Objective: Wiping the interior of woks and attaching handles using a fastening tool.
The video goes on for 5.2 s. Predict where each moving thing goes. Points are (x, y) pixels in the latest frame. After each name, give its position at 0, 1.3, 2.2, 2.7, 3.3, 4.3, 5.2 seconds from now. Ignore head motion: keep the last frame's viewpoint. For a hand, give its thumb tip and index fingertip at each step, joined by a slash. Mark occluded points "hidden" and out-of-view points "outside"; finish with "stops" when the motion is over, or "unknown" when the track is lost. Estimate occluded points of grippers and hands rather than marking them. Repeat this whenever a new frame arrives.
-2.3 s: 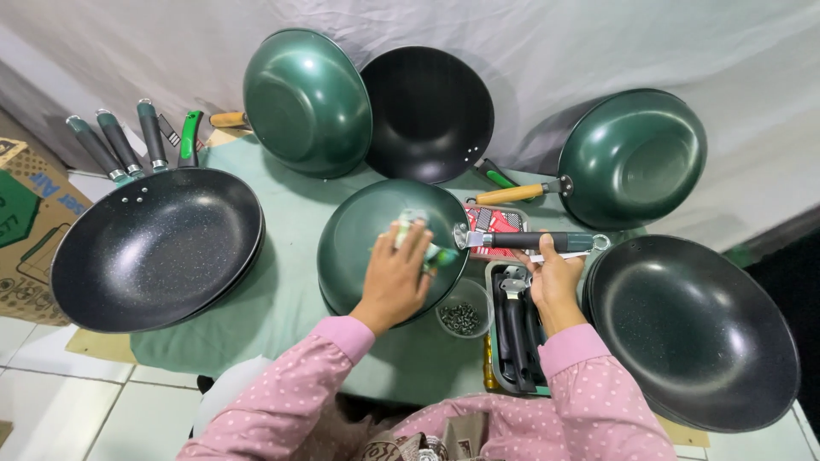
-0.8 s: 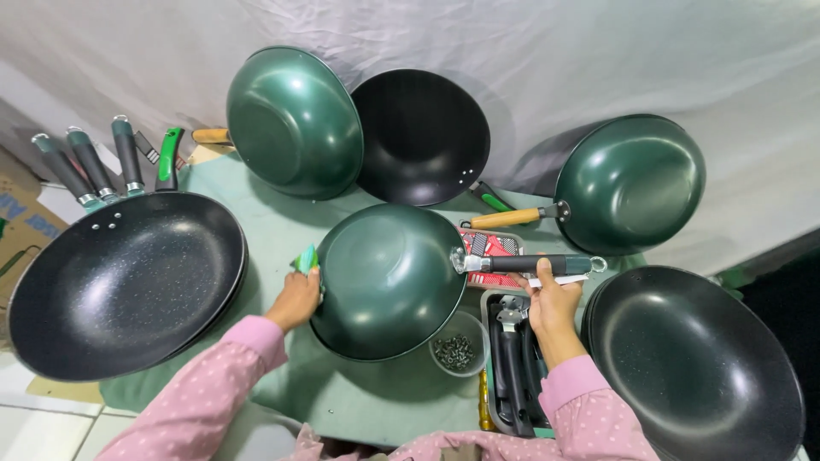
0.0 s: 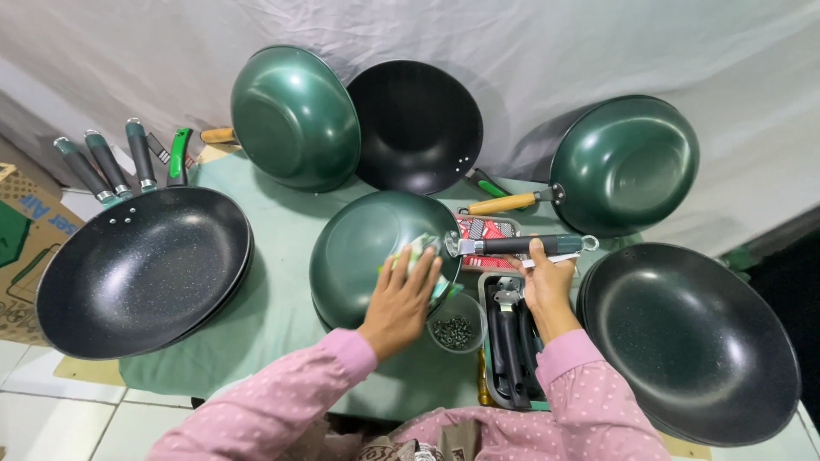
green patterned cloth: (425, 260) (532, 240) (539, 239) (454, 263) (450, 217) (305, 249) (410, 264)
left hand: (424, 294)/(439, 258) (516, 252)/(538, 225) (528, 252)/(545, 227) (446, 286)/(466, 264) (438, 226)/(434, 210) (308, 256)/(301, 265) (403, 288)/(405, 247)
right hand: (535, 240)/(553, 235) (619, 247)/(565, 223) (615, 247)/(562, 227) (540, 243)/(548, 238) (536, 249)/(545, 240) stops

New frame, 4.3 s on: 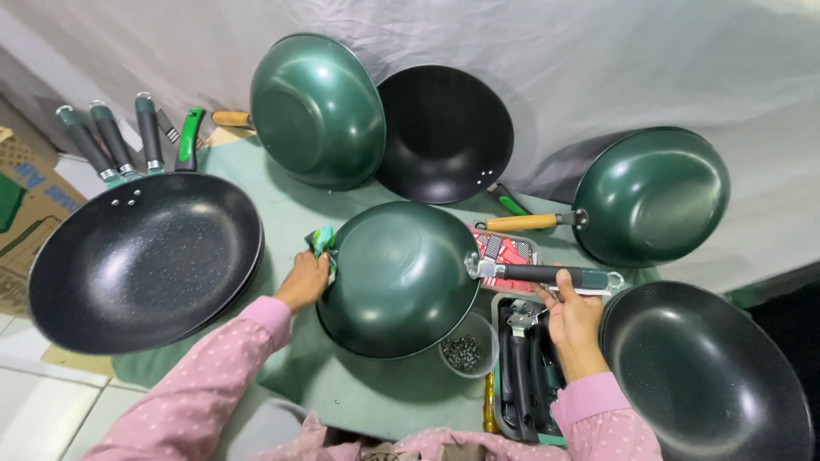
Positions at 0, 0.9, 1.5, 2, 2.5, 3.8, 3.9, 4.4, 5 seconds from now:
green wok with black and green handle: (397, 279) (394, 275) (404, 277) (403, 279) (400, 272) (403, 281) (401, 279) (396, 282) (380, 290)
green patterned cloth: (322, 245) (439, 280) (381, 214) (329, 280) (424, 302) (346, 224) (326, 241) (362, 299) (466, 267)
left hand: (325, 253)/(315, 261) (429, 304)/(437, 262) (379, 232)/(369, 214) (349, 291)/(320, 281) (432, 346)/(426, 290) (343, 237)/(338, 242) (327, 270)/(322, 262) (383, 334)/(358, 291) (483, 305)/(478, 252)
right hand: (563, 274)/(576, 267) (565, 277)/(574, 271) (564, 278)/(576, 271) (563, 275)/(575, 270) (564, 278)/(575, 273) (567, 275)/(579, 269) (567, 272)/(580, 267) (565, 275)/(593, 274) (554, 286)/(606, 287)

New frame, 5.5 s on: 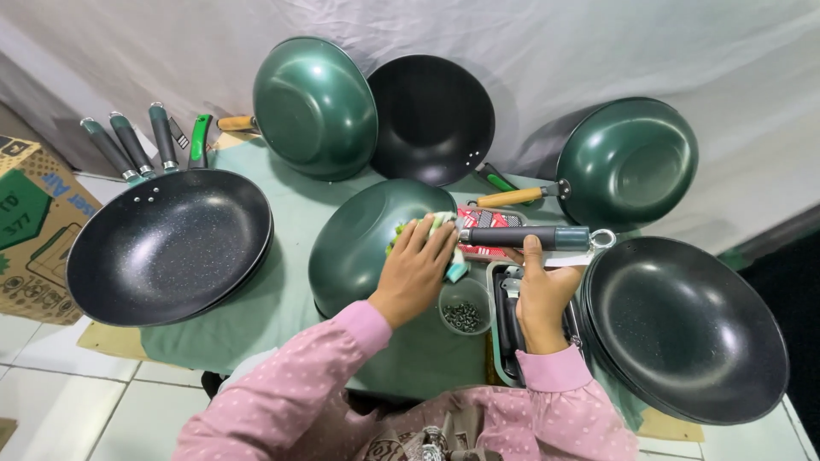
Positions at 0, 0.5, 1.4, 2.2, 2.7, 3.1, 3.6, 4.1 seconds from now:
green wok with black and green handle: (379, 246) (383, 242) (401, 229) (409, 227) (404, 223) (403, 231) (403, 228) (407, 226)
green patterned cloth: (439, 243) (368, 277) (350, 256) (447, 172) (361, 191) (334, 230) (399, 230) (457, 179)
left hand: (440, 256)/(457, 229) (364, 309)/(377, 258) (375, 284)/(346, 231) (444, 173)/(445, 176) (361, 189)/(360, 203) (335, 228)/(334, 235) (406, 253)/(405, 214) (453, 181)/(451, 176)
right hand: (530, 240)/(566, 229) (535, 240)/(573, 230) (544, 240)/(582, 233) (555, 241)/(572, 228) (556, 237)/(574, 223) (552, 238)/(576, 230) (548, 239)/(579, 230) (546, 245)/(573, 230)

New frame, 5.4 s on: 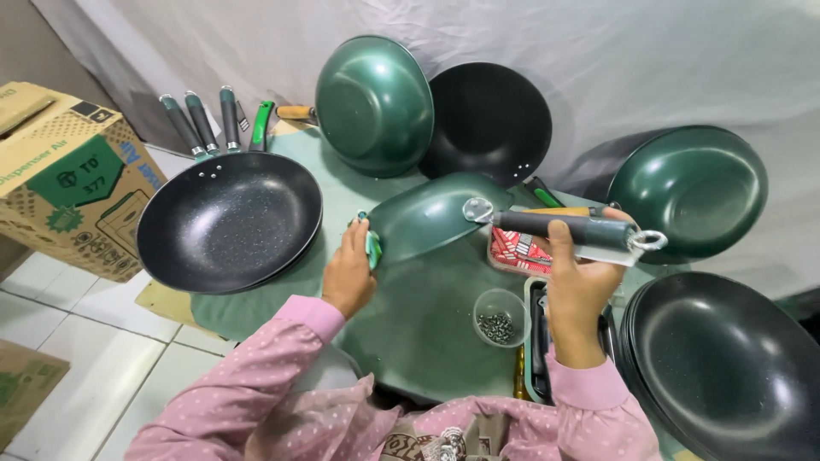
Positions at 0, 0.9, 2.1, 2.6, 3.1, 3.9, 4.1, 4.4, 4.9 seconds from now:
green wok with black and green handle: (433, 218) (394, 212) (237, 234) (236, 223) stops
green patterned cloth: (370, 243) (283, 230) (135, 267) (182, 264) (478, 342) (487, 339) stops
black speckled wok without handle: (735, 375) (735, 375) (735, 375) (735, 375) (735, 375) (788, 352) (799, 356) (799, 358) (783, 350)
left hand: (364, 275)/(363, 219) (298, 242)/(299, 236) (158, 275)/(148, 284) (191, 264)/(181, 250) (458, 345)/(477, 319) (650, 340)/(632, 335) (676, 335)/(643, 327) (661, 326)/(638, 329) (656, 337)/(649, 351)
right hand: (561, 219)/(615, 207) (433, 230)/(457, 218) (306, 214)/(313, 206) (367, 242)/(364, 233) (516, 298)/(509, 285) (681, 373)/(686, 363) (660, 385)/(670, 371) (681, 390)/(687, 380) (712, 393)/(672, 388)

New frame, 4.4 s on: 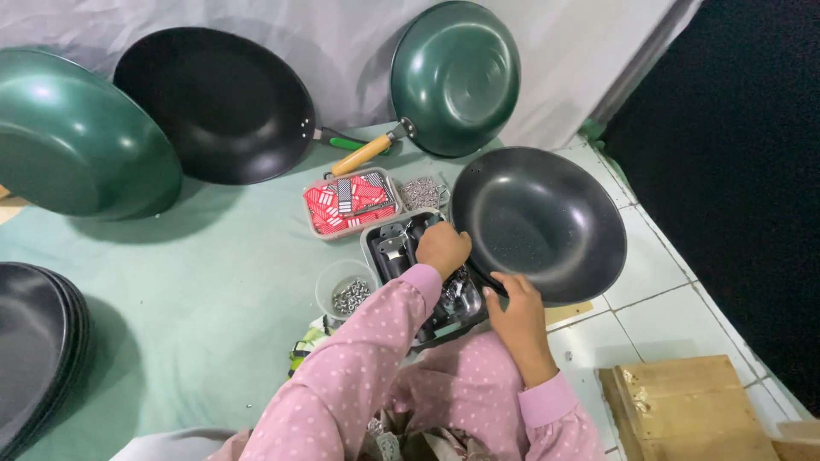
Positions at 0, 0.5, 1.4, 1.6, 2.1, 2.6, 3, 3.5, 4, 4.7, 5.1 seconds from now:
black speckled wok without handle: (539, 225) (533, 219) (525, 169) (450, 149) (226, 268) (198, 266) (192, 265) (198, 255) stops
left hand: (461, 234)/(449, 245) (464, 244)/(465, 259) (466, 258)/(477, 283) (423, 269)/(438, 291) (269, 338)/(298, 341) (244, 318)/(276, 324) (265, 306)/(294, 331) (335, 289)/(361, 303) (400, 261)/(428, 276) stops
right hand: (487, 290)/(491, 276) (514, 275)/(489, 285) (515, 273)/(503, 287) (475, 265)/(470, 284) (313, 298)/(319, 312) (282, 283)/(290, 297) (309, 252)/(312, 251) (405, 272)/(407, 274) (433, 284)/(434, 281) (438, 284)/(446, 281) (434, 289)/(438, 293)

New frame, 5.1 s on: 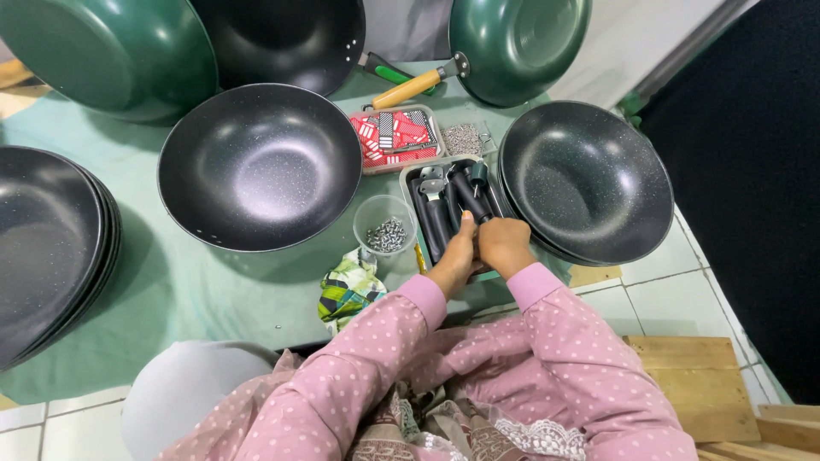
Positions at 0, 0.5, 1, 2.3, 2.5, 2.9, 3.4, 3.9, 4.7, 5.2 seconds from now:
metal handle bracket: hidden (440, 190) (320, 175) (304, 181) (315, 186) (328, 181) (319, 196) (310, 185) (298, 184) (345, 170)
left hand: (470, 206)/(487, 225) (434, 191)/(433, 189) (303, 183)/(296, 168) (297, 197)/(287, 165) (305, 208)/(302, 177) (312, 202)/(317, 185) (305, 186)/(317, 197) (310, 189)/(305, 174) (301, 193)/(301, 170) (324, 226)/(321, 200)
right hand: (493, 239)/(493, 243) (459, 185)/(469, 186) (343, 195)/(342, 163) (319, 183)/(325, 157) (313, 184)/(318, 154) (327, 177)/(339, 154) (334, 183)/(333, 191) (306, 221)/(302, 204) (325, 201)/(309, 192) (347, 196)/(349, 191)

